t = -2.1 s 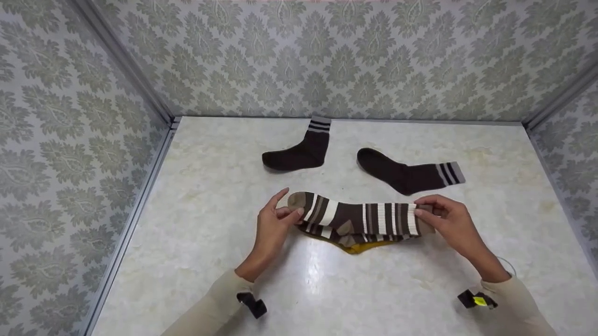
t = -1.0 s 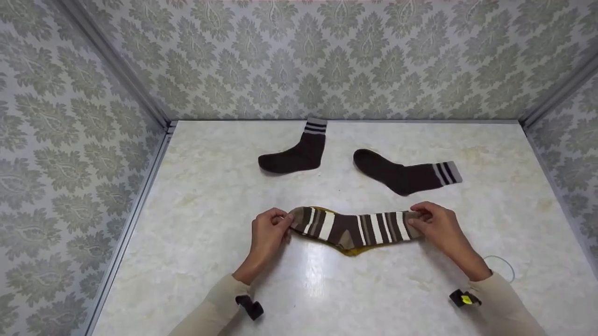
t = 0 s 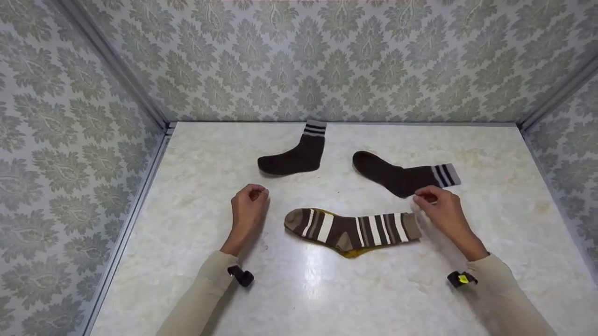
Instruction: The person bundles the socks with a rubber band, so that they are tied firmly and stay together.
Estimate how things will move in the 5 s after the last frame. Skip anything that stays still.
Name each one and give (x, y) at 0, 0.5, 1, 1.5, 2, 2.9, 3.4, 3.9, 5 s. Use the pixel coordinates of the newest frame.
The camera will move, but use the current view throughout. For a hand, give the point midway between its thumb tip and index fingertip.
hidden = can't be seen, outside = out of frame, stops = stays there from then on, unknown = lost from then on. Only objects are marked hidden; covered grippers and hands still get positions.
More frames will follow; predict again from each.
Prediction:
dark brown sock with grey striped cuff: (303, 159) (303, 159) (303, 161) (302, 181) (301, 183) (300, 184) (301, 184) (304, 191) (303, 190)
left hand: (263, 188) (258, 165) (264, 177) (263, 204) (257, 202) (256, 201) (257, 202) (258, 200) (253, 191)
right hand: (409, 194) (397, 191) (394, 194) (372, 187) (343, 172) (320, 152) (315, 149) (317, 155) (321, 154)

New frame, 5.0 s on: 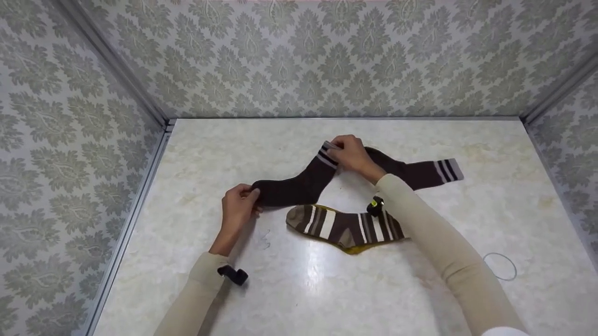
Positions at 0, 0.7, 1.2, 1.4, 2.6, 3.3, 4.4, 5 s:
dark brown sock with grey striped cuff: (305, 187) (309, 176) (320, 178) (328, 181) (357, 208) (355, 229) (360, 230) (362, 230)
left hand: (254, 188) (257, 174) (267, 172) (273, 175) (297, 199) (293, 212) (299, 213) (300, 196)
right hand: (322, 150) (344, 145) (361, 153) (369, 159) (413, 199) (410, 220) (409, 215) (419, 202)

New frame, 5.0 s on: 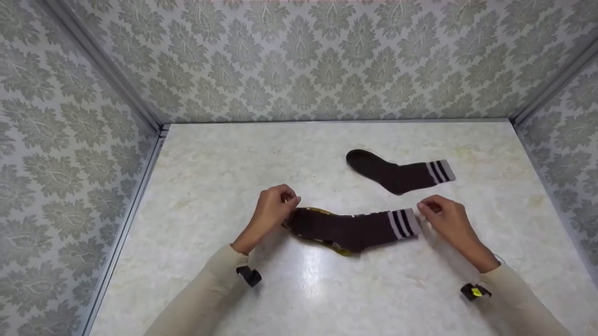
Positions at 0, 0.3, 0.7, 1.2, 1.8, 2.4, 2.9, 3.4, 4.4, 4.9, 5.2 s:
dark brown sock with grey striped cuff: (398, 178) (398, 178) (398, 178) (393, 178) (386, 179) (375, 186) (365, 192) (356, 194) (353, 192) (351, 189) (348, 197)
left hand: (294, 199) (300, 195) (307, 193) (309, 194) (308, 194) (307, 193) (307, 189) (309, 186) (302, 182) (295, 174) (293, 178)
right hand: (411, 204) (418, 196) (416, 189) (433, 170) (427, 167) (409, 168) (399, 171) (392, 171) (398, 165) (401, 165) (403, 171)

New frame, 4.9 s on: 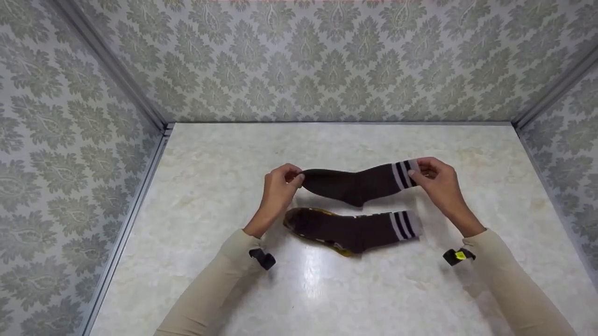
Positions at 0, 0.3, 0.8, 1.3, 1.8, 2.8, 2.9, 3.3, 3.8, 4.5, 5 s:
dark brown sock with grey striped cuff: (358, 187) (357, 191) (354, 204) (353, 225) (357, 234) stops
left hand: (298, 174) (296, 178) (290, 190) (289, 208) (291, 218) (294, 211) (293, 211) (292, 210) (291, 212) (301, 205) (296, 216)
right hand: (404, 166) (406, 172) (408, 189) (413, 210) (417, 217) (407, 215) (407, 216) (406, 215) (406, 215) (403, 212) (395, 219)

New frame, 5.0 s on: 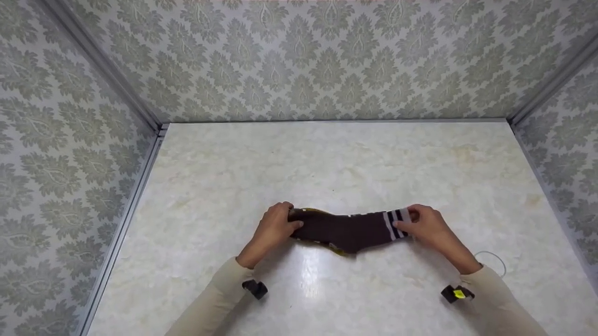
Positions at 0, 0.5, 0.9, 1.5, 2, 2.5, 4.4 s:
dark brown sock with grey striped cuff: (350, 232) (347, 220) (343, 210) stops
mustard yellow sock: (342, 254) (334, 239) (335, 230) (336, 229) (336, 229) (334, 229) hidden
thin rubber band: (490, 264) (490, 264) (490, 264) (490, 264) (490, 264) (490, 264) (476, 260)
left hand: (293, 216) (288, 207) (288, 197) (285, 184) (305, 185) (319, 194) (333, 202)
right hand: (391, 217) (390, 207) (385, 194) (430, 205) (452, 219) (462, 229) (473, 255)

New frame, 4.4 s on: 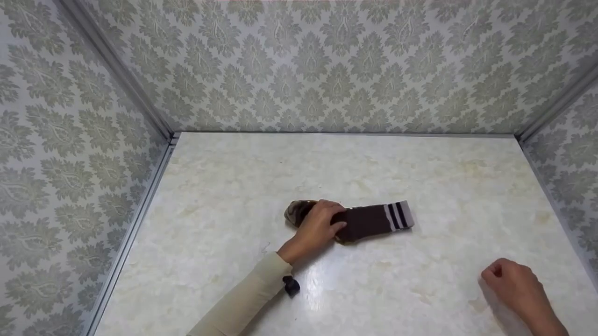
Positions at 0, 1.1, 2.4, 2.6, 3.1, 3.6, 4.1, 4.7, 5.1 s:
thin rubber band: (486, 277) (471, 229) (439, 224) (437, 222) (435, 220) (429, 219) (430, 220) (426, 219) (418, 220)
left hand: (341, 214) (341, 214) (342, 214) (349, 211) (371, 209) (371, 215) (370, 219) (375, 210) (378, 213)
right hand: (482, 272) (466, 216) (430, 207) (428, 207) (425, 207) (418, 211) (420, 213) (415, 216) (407, 217)

